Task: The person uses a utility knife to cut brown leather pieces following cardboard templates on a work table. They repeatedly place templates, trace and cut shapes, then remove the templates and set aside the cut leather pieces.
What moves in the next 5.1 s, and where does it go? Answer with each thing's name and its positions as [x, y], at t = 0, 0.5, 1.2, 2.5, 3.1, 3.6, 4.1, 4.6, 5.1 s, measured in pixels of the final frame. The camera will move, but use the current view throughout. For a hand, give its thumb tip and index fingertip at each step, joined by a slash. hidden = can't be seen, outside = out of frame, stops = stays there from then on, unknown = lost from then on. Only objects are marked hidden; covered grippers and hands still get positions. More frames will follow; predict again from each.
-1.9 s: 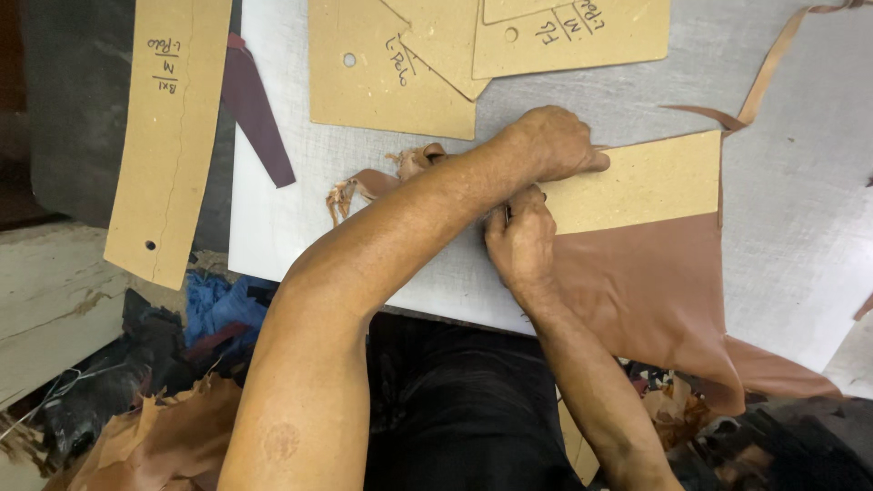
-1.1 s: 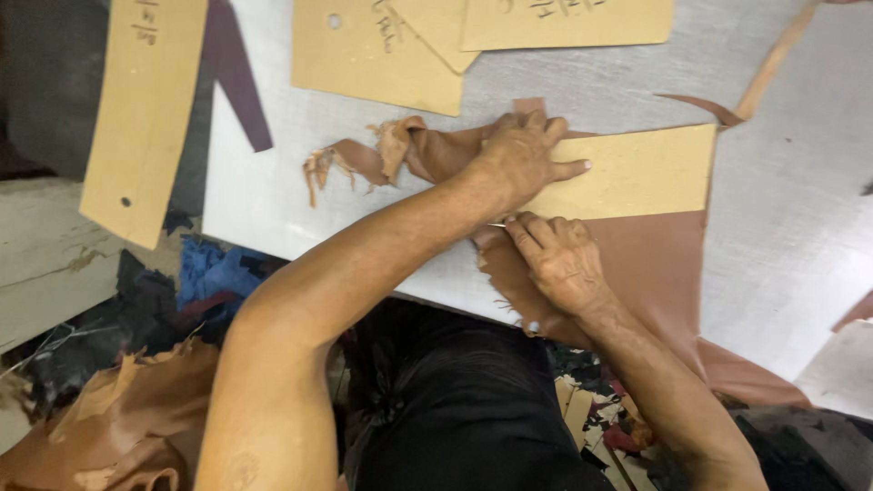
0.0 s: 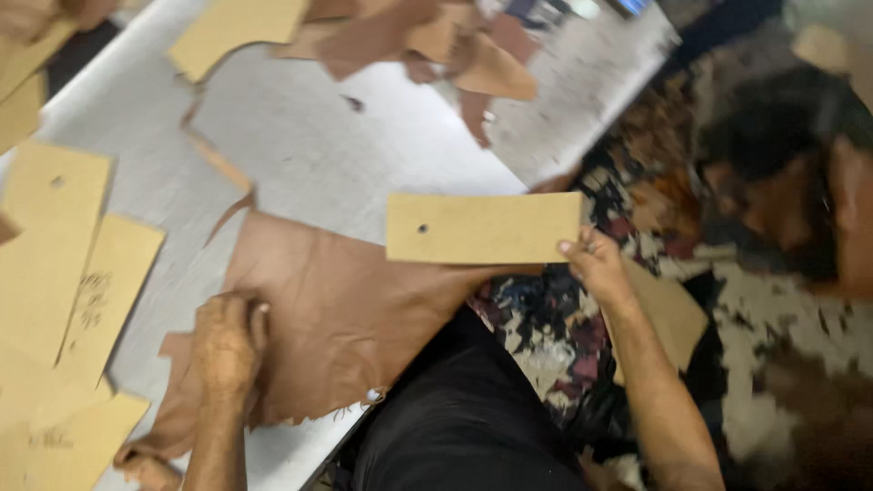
silver utility knife: [534, 286] [676, 337] [284, 47] hidden outside outside outside [383, 111] [237, 166]
rectangular cardboard template: [484, 228] [732, 332] hidden hidden hidden hidden hidden hidden hidden
rectangular brown leather piece: [266, 280] [264, 296] [293, 219] [291, 178] outside hidden hidden hidden hidden
ragged brown leather scrap: [164, 430] [164, 430] [164, 430] [164, 430] [164, 430] [164, 430] [164, 430] [164, 430] [171, 405]
thin brown leather strip: [222, 164] [222, 164] [222, 164] [222, 164] [222, 164] [222, 164] [222, 164] [222, 164] [200, 137]
left hand: [256, 306]/[246, 295] [247, 253]/[231, 251] [210, 285]/[195, 276] [271, 260]/[259, 251] outside outside unknown
right hand: [558, 248]/[555, 242] [655, 321]/[654, 315] [304, 27]/[294, 23] [344, 91]/[312, 25] outside outside outside [374, 120]/[361, 111] [250, 187]/[248, 162]

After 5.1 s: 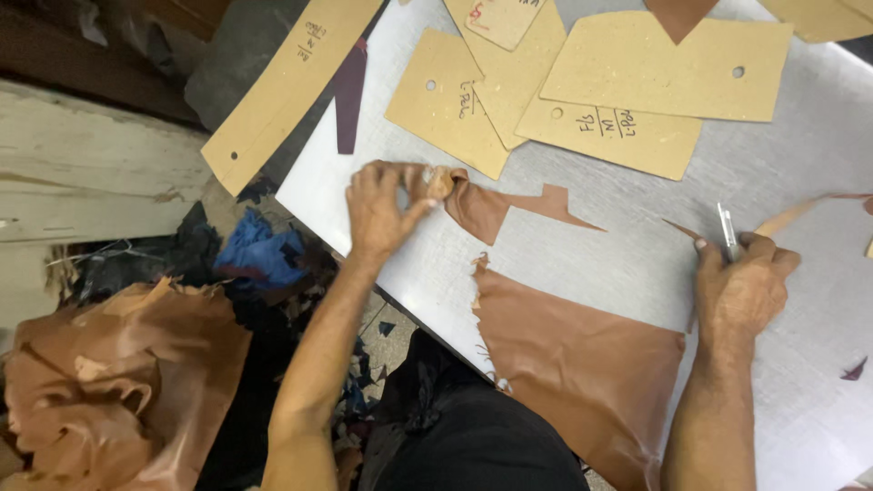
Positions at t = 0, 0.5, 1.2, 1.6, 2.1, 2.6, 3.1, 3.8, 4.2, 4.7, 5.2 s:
silver utility knife: [728, 235] [546, 261] [569, 283] [612, 231] [688, 342] [605, 229] [397, 226] [675, 398] [682, 358] [812, 349] outside
large brown leather hide: [587, 368] [587, 368] [587, 368] [587, 368] [587, 368] [587, 368] [587, 368] [581, 385] [587, 361] [602, 349] [604, 364]
ragged brown leather scrap: [471, 202] [480, 199] [503, 269] [534, 230] [539, 310] [515, 236] [401, 165] [298, 135] stops
thin brown leather strip: [784, 218] [608, 238] [578, 260] [574, 287] [612, 281] [543, 248] [477, 217] [377, 198] stops
left hand: [427, 203]/[401, 176] [446, 180]/[438, 155] [453, 209]/[461, 198] [476, 180]/[466, 170] [459, 278]/[461, 284] [442, 192]/[437, 190] [365, 128]/[376, 109] [489, 298]/[479, 290] [501, 182]/[491, 177] [582, 272]/[577, 209] [635, 305]/[646, 239]
right hand: [701, 247]/[732, 245] [553, 267]/[561, 245] [560, 294]/[561, 301] [604, 251]/[615, 252] [672, 349]/[673, 339] [610, 253]/[621, 251] [424, 237]/[419, 222] [658, 390]/[672, 399] [671, 326]/[684, 333] [750, 363]/[810, 360] [680, 454]/[710, 457]

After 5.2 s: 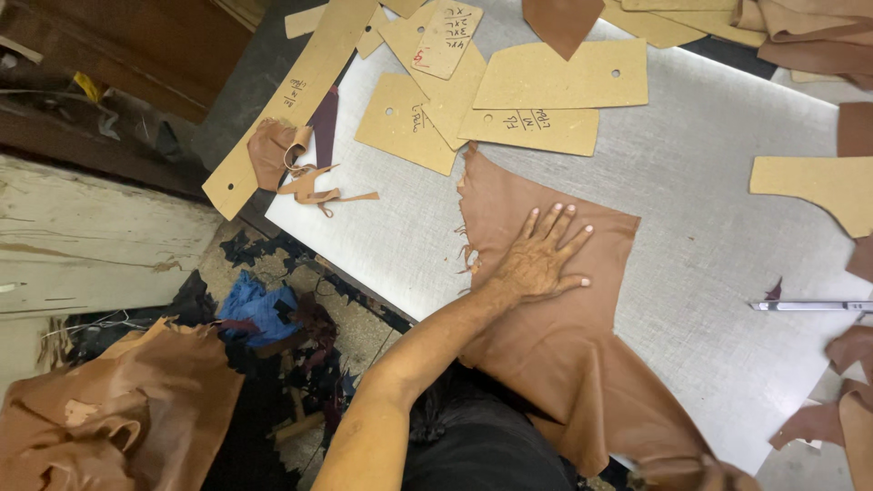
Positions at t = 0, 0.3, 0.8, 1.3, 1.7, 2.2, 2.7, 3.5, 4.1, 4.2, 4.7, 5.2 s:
silver utility knife: [816, 306] [816, 306] [816, 306] [816, 306] [816, 306] [816, 306] [816, 306] [816, 306] [816, 306] [816, 306] [806, 311] [493, 165]
cardboard template with curved notch: [409, 123] [409, 123] [417, 131] [385, 115] [570, 254] [555, 245] stops
left hand: [591, 282]/[589, 223] [548, 266]/[545, 207] [396, 154]/[360, 130] [363, 187]/[356, 171] [526, 307]/[521, 278] [500, 263]/[481, 209] [483, 251]/[484, 213] [490, 265]/[475, 214] [492, 262]/[478, 211] [493, 258]/[479, 207] [508, 260]/[488, 202] [538, 273]/[509, 213]
right hand: [677, 446]/[706, 445] [755, 467]/[780, 471] [610, 413]/[618, 401] [554, 371]/[574, 341] [616, 327]/[646, 307] [618, 328]/[638, 310] [599, 336]/[610, 325] [590, 339]/[599, 327] [592, 337]/[601, 324] [590, 334]/[599, 320] [819, 338]/[814, 332] [537, 188]/[517, 175]

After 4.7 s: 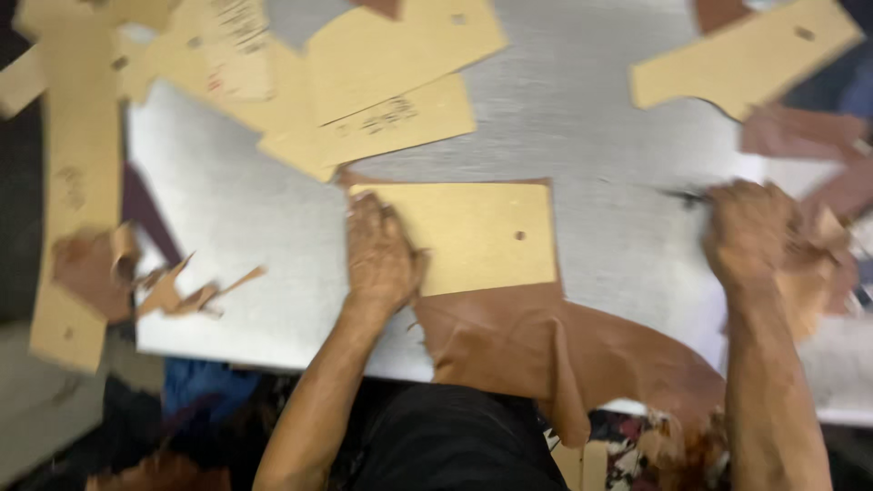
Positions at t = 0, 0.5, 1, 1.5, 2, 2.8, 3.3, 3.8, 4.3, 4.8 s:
silver utility knife: [709, 198] [375, 176] [380, 163] [474, 184] [558, 207] [581, 331] [472, 269] [373, 213] [435, 287] [441, 304]
left hand: [430, 252]/[382, 201] [465, 258]/[409, 204] [471, 261]/[414, 203] [466, 266]/[392, 203] [537, 271]/[534, 205] [467, 229]/[485, 215] [418, 198]/[437, 203] [415, 196]/[437, 199] [422, 191]/[438, 203] [446, 270]/[449, 196]
right hand: [721, 207]/[715, 203] [426, 171]/[398, 164] [431, 163]/[403, 155] [528, 204]/[497, 184] [564, 228]/[565, 206] [583, 333]/[588, 316] [399, 229]/[390, 212] [403, 228]/[393, 207] [457, 299]/[459, 285] [489, 326]/[467, 303]

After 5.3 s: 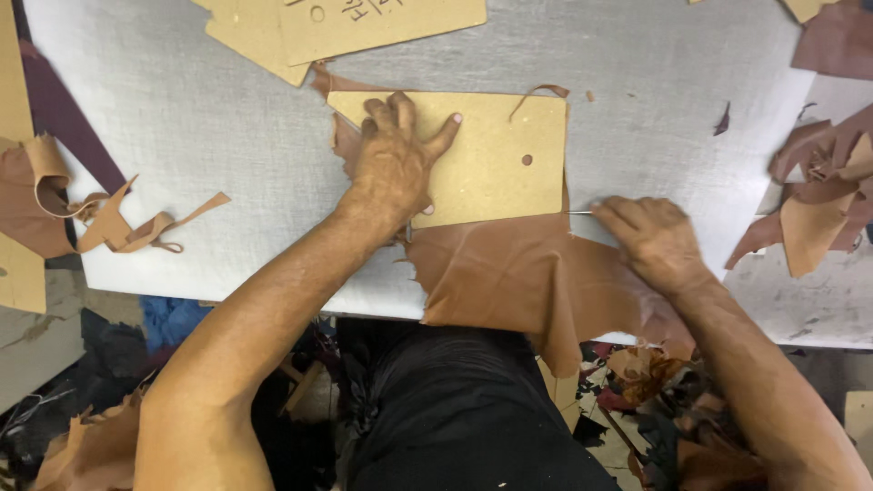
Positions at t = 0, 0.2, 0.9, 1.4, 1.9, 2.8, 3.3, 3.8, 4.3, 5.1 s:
silver utility knife: [592, 211] [589, 215] [631, 197] [659, 68] [711, 312] [654, 185] [669, 198] [699, 200] [717, 203] [563, 269]
cardboard template with curved notch: [473, 154] [473, 154] [473, 154] [473, 154] [473, 154] [473, 154] [473, 154] [473, 154] [473, 154] outside
large brown leather hide: [546, 280] [546, 280] [546, 280] [547, 270] [522, 283] [421, 206] [424, 198] [428, 196] [446, 212] [400, 220]
brown leather piece with curved notch: hidden hidden [541, 138] hidden hidden hidden hidden hidden outside outside
left hand: [427, 209]/[455, 118] [421, 201]/[442, 109] [398, 14]/outside [366, 190]/[334, 188] [311, 201]/[311, 208] [390, 224]/[355, 164] [499, 222]/[472, 155] [620, 255]/[645, 180] [364, 177]/[323, 116] outside
right hand: [605, 221]/[582, 204] [619, 230]/[608, 214] [601, 190]/[608, 197] [654, 82]/[651, 63] [687, 306]/[701, 314] [648, 189]/[666, 198] [667, 186]/[673, 189] [686, 185]/[684, 190] [696, 193]/[694, 200] [564, 263]/[567, 269]

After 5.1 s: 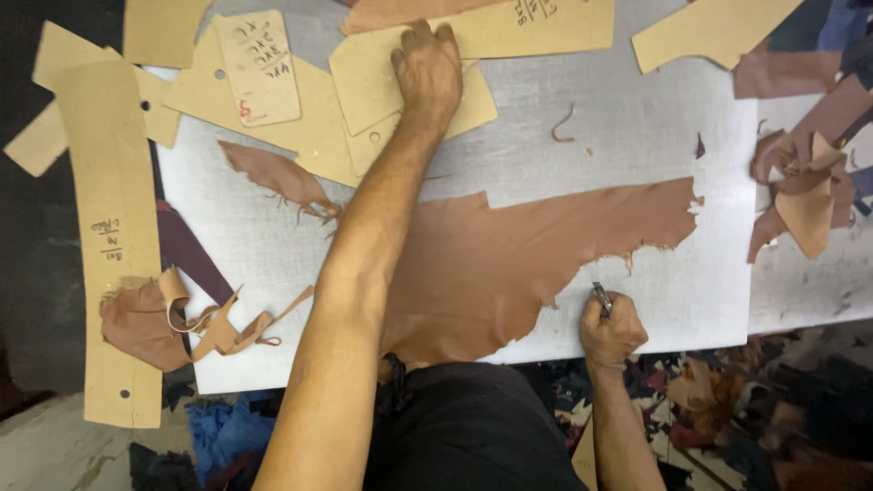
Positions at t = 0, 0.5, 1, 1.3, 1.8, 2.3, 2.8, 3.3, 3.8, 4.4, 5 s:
silver utility knife: [602, 299] [604, 295] [619, 302] [640, 315] [630, 273] [597, 223] [832, 265] [719, 281] [709, 310] [660, 159] [574, 246]
cardboard template with curved notch: [525, 23] [518, 114] [512, 198] [508, 244] [549, 238] [559, 224] [775, 193] [664, 245] [655, 248] [540, 214] [490, 266]
large brown leather hide: [477, 266] [477, 266] [477, 266] [477, 266] [477, 266] [477, 266] [477, 266] [477, 266] [475, 258] [424, 264] [427, 256]
right hand: [601, 292]/[606, 298] [599, 290]/[604, 297] [600, 295]/[603, 301] [618, 306]/[620, 308] [617, 277]/[626, 258] [593, 237]/[603, 187] [772, 258]/[787, 269] [684, 292]/[729, 280] [682, 321]/[724, 312] [618, 188]/[628, 160] [567, 248]/[558, 231]

